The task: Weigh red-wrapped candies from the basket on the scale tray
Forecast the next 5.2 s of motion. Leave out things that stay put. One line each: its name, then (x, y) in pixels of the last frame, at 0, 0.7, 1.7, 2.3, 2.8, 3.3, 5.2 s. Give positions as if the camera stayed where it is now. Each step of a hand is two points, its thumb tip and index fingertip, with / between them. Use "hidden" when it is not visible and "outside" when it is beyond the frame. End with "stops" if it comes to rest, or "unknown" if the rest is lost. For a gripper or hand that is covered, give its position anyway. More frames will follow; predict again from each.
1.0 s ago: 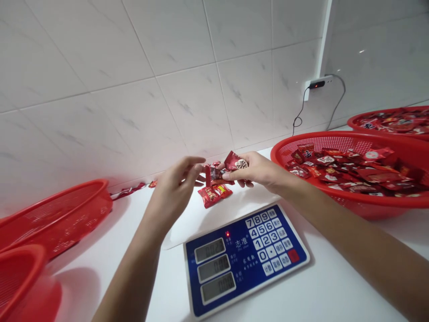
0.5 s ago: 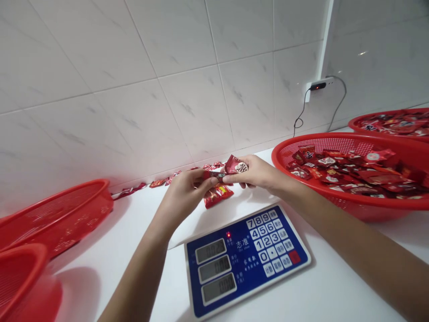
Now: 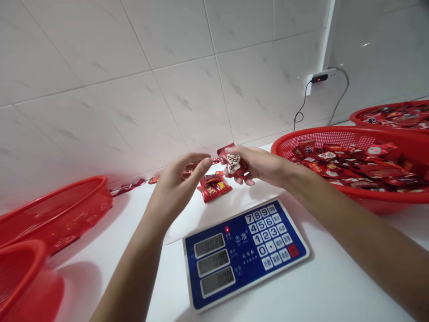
dark red candy with white label: (230, 158) (214, 166) (218, 166) (215, 183) stops
small red-wrapped candy: (244, 170) (245, 178) (245, 174) (219, 166) (212, 157) (214, 155) (190, 199)
left hand: (213, 160)/(212, 161) (215, 164)/(212, 167) (220, 173)/(216, 184) (212, 168)/(211, 160) (209, 159)/(212, 167) (209, 161)/(210, 165) (187, 166)/(183, 177)
right hand: (220, 155)/(227, 168) (212, 174)/(215, 181) (216, 172)/(221, 174) (218, 158)/(208, 159) (207, 163)/(203, 170) (211, 163)/(208, 170) unknown

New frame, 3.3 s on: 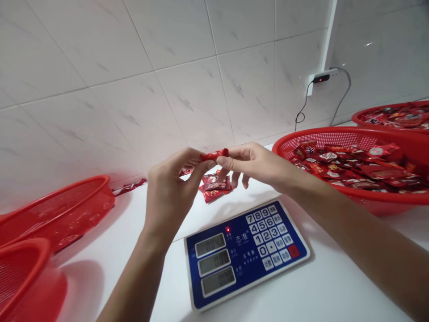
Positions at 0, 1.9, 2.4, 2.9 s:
small red-wrapped candy: (214, 156) (190, 199) stops
left hand: (210, 161)/(210, 165) (187, 166)/(184, 177) (197, 171)/(194, 181) (206, 165)/(201, 176)

